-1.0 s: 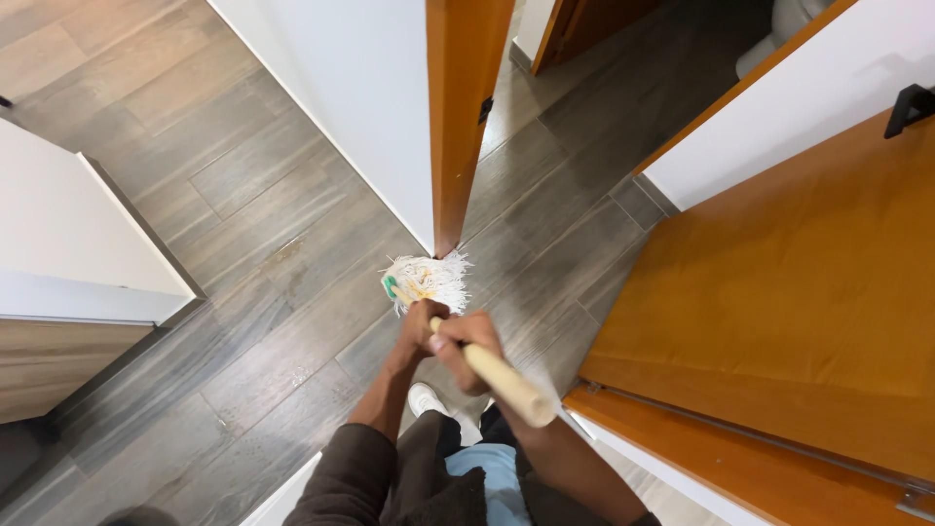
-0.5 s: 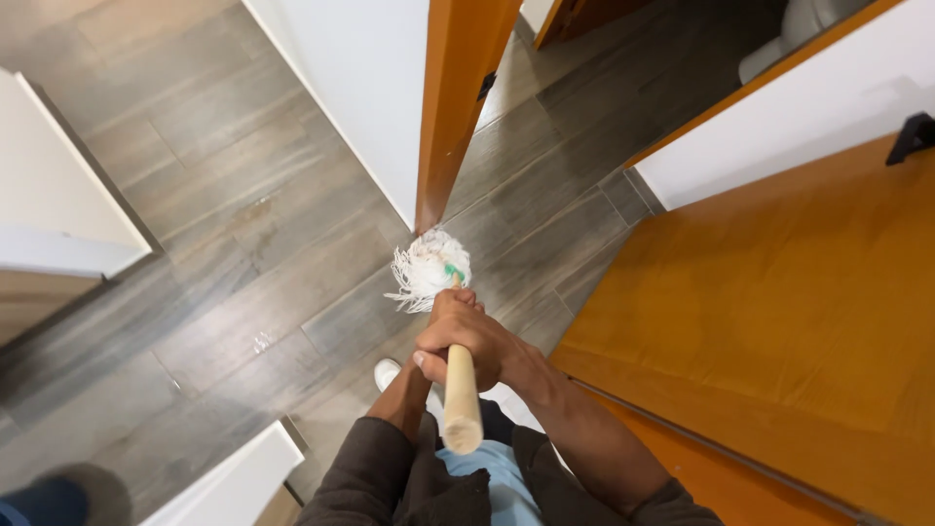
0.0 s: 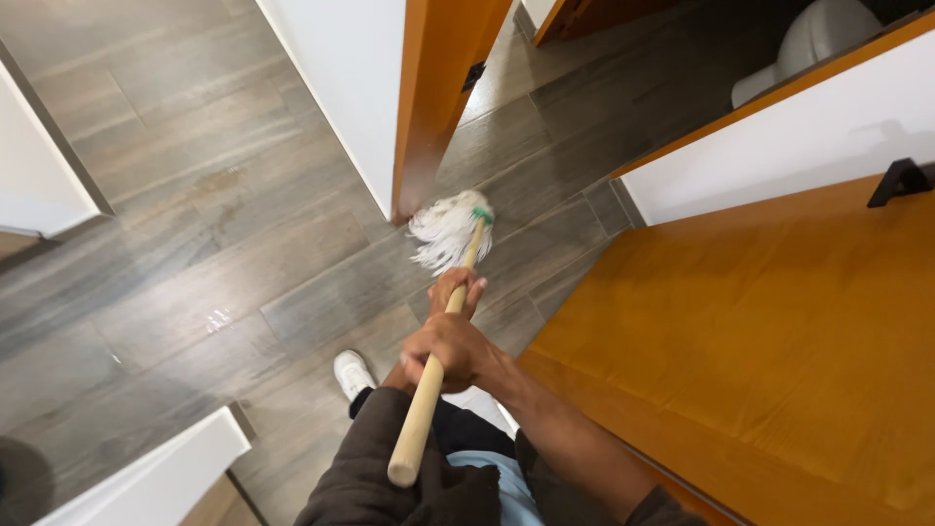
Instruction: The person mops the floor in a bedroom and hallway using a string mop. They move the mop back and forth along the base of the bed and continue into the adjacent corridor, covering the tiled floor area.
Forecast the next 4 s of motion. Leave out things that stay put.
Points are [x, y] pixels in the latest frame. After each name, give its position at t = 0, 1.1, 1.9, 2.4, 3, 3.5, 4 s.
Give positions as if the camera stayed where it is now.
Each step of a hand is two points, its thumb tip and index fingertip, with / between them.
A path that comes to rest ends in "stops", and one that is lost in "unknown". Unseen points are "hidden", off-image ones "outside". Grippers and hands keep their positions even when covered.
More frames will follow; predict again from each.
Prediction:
string mop with wooden handle: [457, 300] [417, 270] [322, 262] [314, 227] [163, 60] outside outside
left hand: [488, 283]/[474, 288] [413, 247]/[434, 268] [334, 247]/[344, 258] [319, 225]/[328, 223] [248, 140]/[256, 148] [141, 0]/[154, 1] outside
right hand: [402, 362]/[431, 367] [399, 246]/[409, 284] [276, 237]/[292, 266] [274, 213]/[291, 227] [63, 11]/[117, 63] outside outside

